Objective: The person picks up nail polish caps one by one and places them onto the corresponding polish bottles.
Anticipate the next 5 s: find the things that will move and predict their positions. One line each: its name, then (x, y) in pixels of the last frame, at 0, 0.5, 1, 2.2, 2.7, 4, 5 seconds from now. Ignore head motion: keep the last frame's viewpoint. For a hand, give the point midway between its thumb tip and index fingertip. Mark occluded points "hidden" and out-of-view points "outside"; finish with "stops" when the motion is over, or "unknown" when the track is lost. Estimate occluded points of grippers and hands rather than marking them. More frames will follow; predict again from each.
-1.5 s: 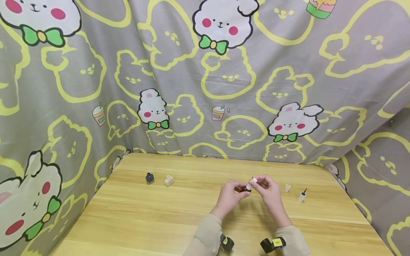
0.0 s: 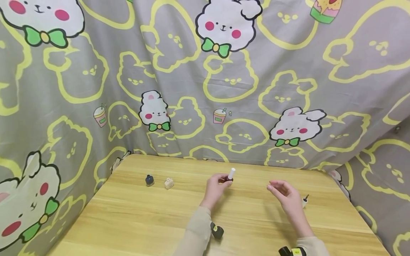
dark red nail polish bottle with white cap: (231, 176) (226, 172) (223, 170) (221, 173) stops
left hand: (232, 180) (227, 176) (224, 174) (223, 176) (223, 176) (216, 179) (209, 192)
right hand: (271, 186) (276, 197) (283, 206) (308, 212) (311, 211) (315, 202) (307, 204)

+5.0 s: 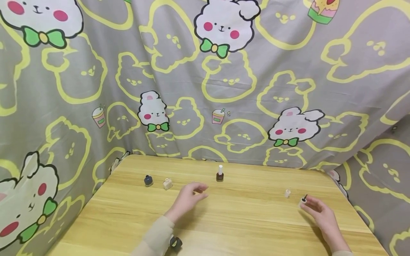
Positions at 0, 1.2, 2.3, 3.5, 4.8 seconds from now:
white polish cap with dark brush: (303, 202) (302, 202) (295, 198) (283, 198) (267, 195)
left hand: (208, 192) (194, 201) (174, 193) (148, 182) (148, 180)
right hand: (306, 204) (302, 203) (295, 199) (283, 201) (267, 197)

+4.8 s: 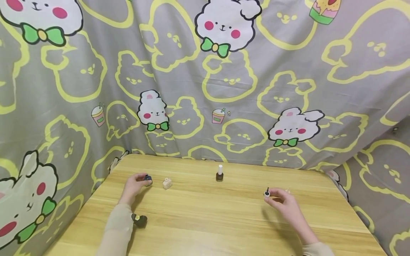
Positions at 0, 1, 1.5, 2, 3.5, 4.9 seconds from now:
dark blue nail polish bottle: (148, 180) (149, 184) (155, 188) (171, 188) (213, 189) (221, 198)
white polish cap with dark brush: (267, 195) (258, 193) (257, 193) (255, 191) (247, 188) (240, 196)
left hand: (147, 179) (148, 185) (156, 189) (173, 189) (216, 192) (226, 202)
right hand: (267, 197) (258, 195) (256, 195) (254, 194) (244, 189) (239, 199)

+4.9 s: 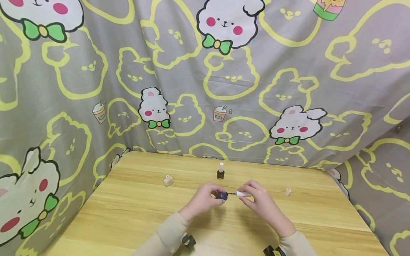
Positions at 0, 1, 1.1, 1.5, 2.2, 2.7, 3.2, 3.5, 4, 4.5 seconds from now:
dark blue nail polish bottle: (222, 196) (226, 203) (226, 203) (226, 201) (226, 192) (231, 190) (233, 192) stops
white polish cap with dark brush: (242, 194) (236, 200) (236, 201) (236, 198) (233, 186) (238, 184) stops
left hand: (227, 200) (230, 207) (231, 207) (230, 205) (230, 195) (235, 193) (237, 196) stops
right hand: (240, 197) (236, 204) (235, 205) (237, 198) (246, 185) (245, 182) (242, 183) stops

